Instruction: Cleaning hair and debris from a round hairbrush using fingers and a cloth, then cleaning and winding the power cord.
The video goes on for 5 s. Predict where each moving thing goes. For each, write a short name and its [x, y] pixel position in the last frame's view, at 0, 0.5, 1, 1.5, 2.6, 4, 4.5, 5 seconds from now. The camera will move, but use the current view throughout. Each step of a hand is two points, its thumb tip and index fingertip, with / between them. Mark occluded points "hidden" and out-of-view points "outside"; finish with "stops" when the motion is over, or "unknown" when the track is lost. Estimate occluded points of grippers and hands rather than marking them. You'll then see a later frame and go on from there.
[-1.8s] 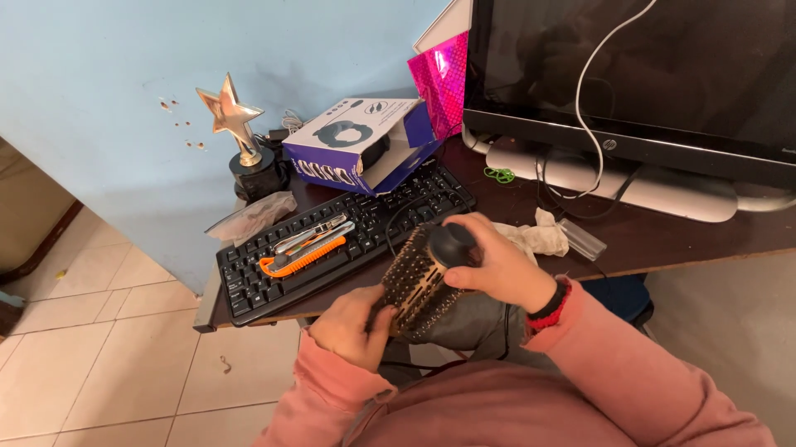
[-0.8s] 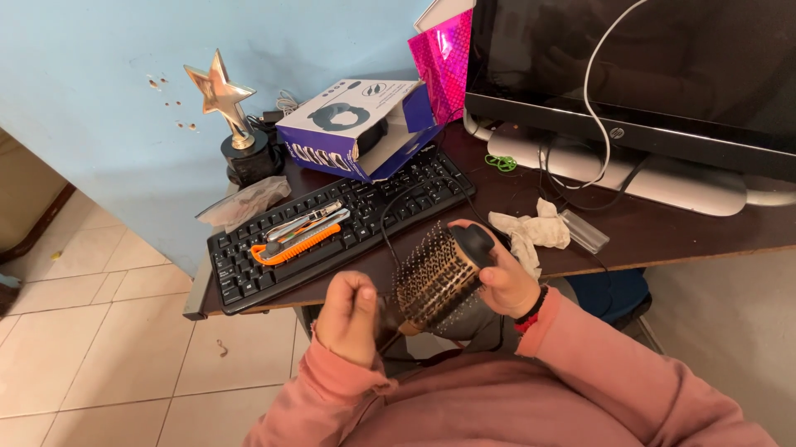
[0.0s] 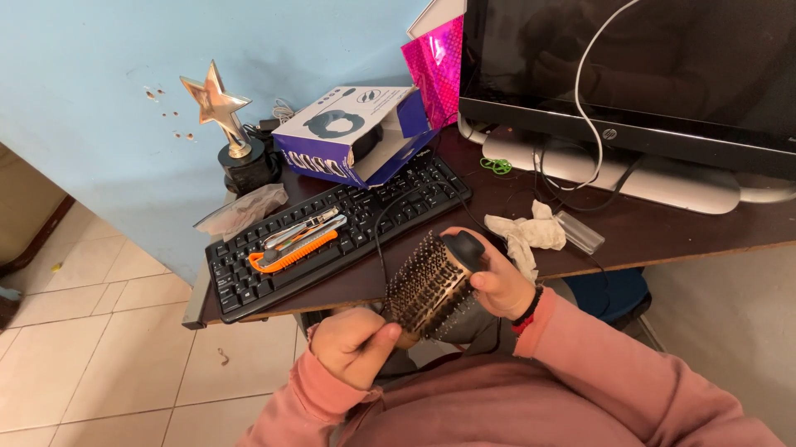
left hand: [392, 330]/[382, 353] [369, 289]/[383, 300] [325, 289]/[341, 321] [405, 343]/[374, 343] [392, 305]/[397, 302] [392, 313]/[392, 317] [369, 296]/[370, 299] [422, 329]/[392, 310]

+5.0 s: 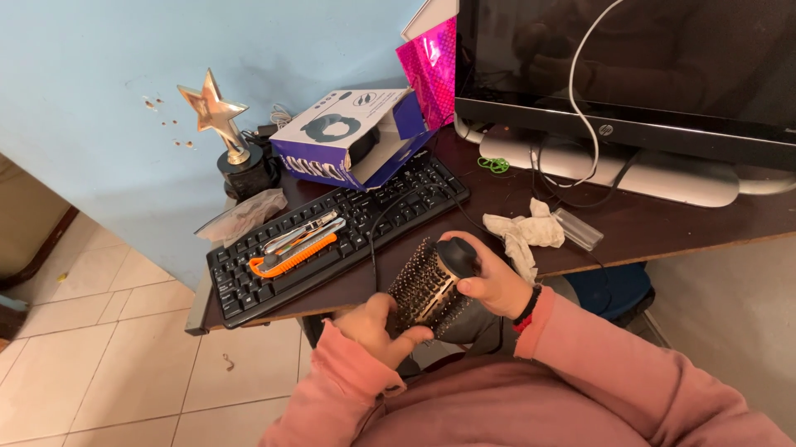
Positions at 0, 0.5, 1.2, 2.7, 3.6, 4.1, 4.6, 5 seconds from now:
left hand: [422, 329]/[392, 311] [407, 322]/[403, 329] [394, 345]/[400, 352] [330, 307]/[345, 292] [364, 321]/[345, 318] [349, 291]/[364, 287] [441, 329]/[394, 286] [414, 316]/[411, 319]

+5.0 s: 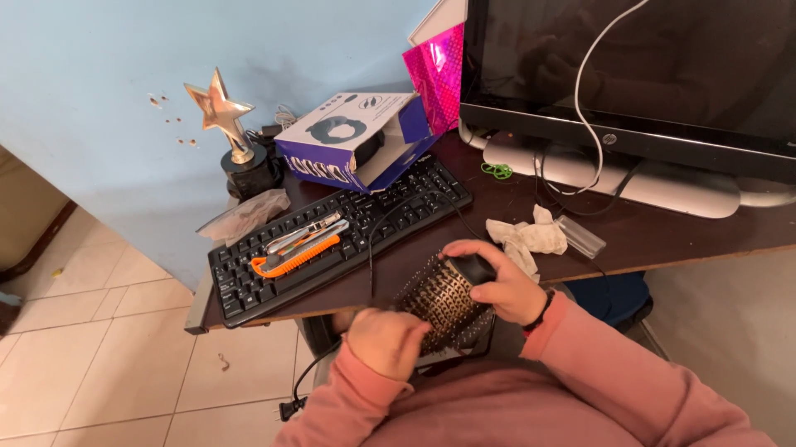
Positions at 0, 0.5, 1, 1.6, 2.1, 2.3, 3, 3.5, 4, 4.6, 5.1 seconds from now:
black and gold round hair dryer brush: [438, 309] [434, 306] [433, 308] [431, 310] [432, 319] [428, 326] [429, 372] [432, 377] [430, 377] [437, 374] [442, 375]
left hand: [418, 319]/[414, 322] [402, 331]/[387, 342] [348, 309]/[346, 346] [380, 318]/[381, 312] [406, 329]/[395, 313] [402, 338]/[394, 322] [417, 393]/[406, 397] [410, 388]/[401, 363] [403, 374]/[398, 379] [422, 387]/[425, 369] [426, 377]/[427, 374]
right hand: [468, 289]/[450, 253] [468, 292]/[444, 257] [466, 296]/[442, 261] [466, 294]/[442, 260] [460, 308]/[433, 267] [464, 342]/[432, 273] [487, 385]/[453, 329] [495, 388]/[459, 342] [490, 390]/[457, 348] [483, 394]/[460, 356] [472, 388]/[454, 359]

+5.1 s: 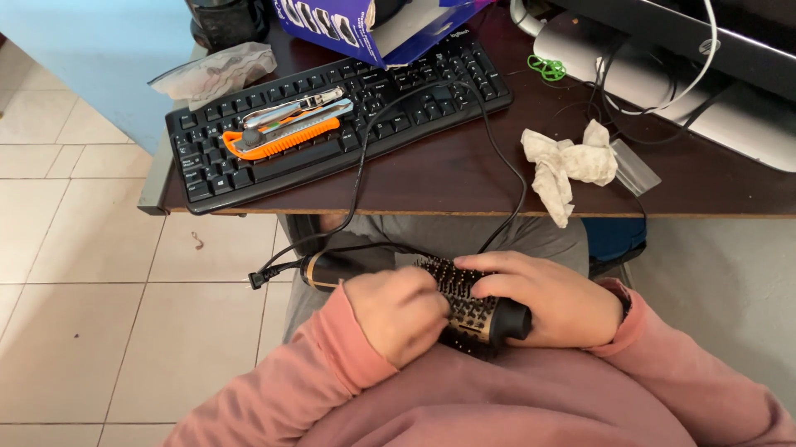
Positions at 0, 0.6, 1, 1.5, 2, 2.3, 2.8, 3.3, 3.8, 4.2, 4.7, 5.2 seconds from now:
black and gold round hair dryer brush: [454, 308] [458, 311] [439, 310] [459, 307] [448, 281] [452, 277] [436, 302] [463, 299] [478, 307] [435, 301] stops
left hand: [440, 313]/[441, 310] [438, 307]/[440, 314] [410, 279]/[416, 292] [472, 333]/[445, 317] [471, 322]/[476, 285] [460, 301]/[449, 313] [418, 278]/[424, 284] [473, 324]/[440, 319] [454, 301]/[446, 305] [367, 261]/[376, 265] [419, 338]/[389, 264] [397, 302]/[377, 305]

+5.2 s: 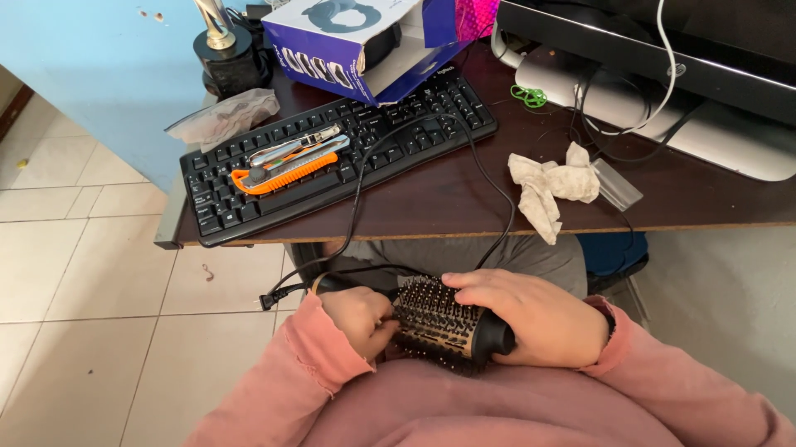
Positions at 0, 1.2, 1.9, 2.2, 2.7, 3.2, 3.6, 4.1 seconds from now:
left hand: [393, 322]/[374, 326] [398, 332]/[393, 328] [391, 325]/[382, 335] [403, 324]/[394, 333] [406, 329]/[395, 334] [413, 349]/[411, 328] [407, 342]/[419, 329] [432, 352]/[446, 347]

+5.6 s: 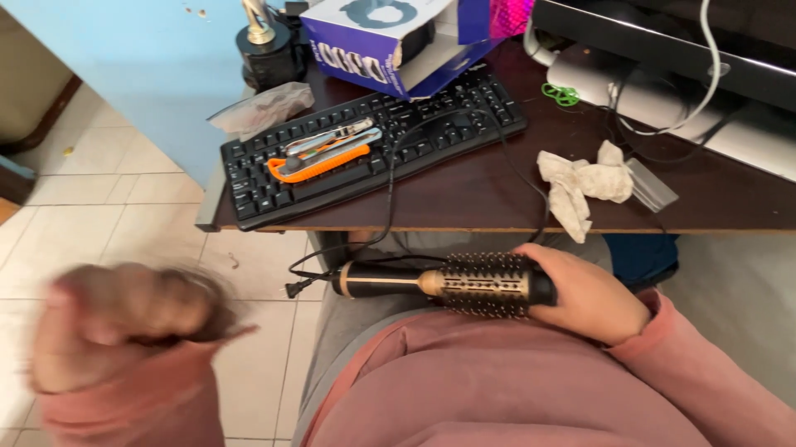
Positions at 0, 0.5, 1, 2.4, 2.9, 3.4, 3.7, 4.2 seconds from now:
clump of dark hair: [205, 305] [270, 264] [524, 250] [584, 277] [600, 289] [594, 240] [585, 238] hidden
left hand: [98, 316]/[81, 335] [284, 250]/[279, 285] [533, 241]/[545, 234] [565, 268]/[596, 192] [552, 266]/[617, 200] [560, 275]/[598, 218] [584, 243]/[633, 170] [570, 333]/[579, 270]
right hand: [534, 308]/[518, 253] [518, 317]/[513, 213] [549, 219]/[540, 205] [615, 299]/[568, 199] [616, 335]/[602, 211] [625, 364]/[642, 199] [584, 377]/[569, 238] outside

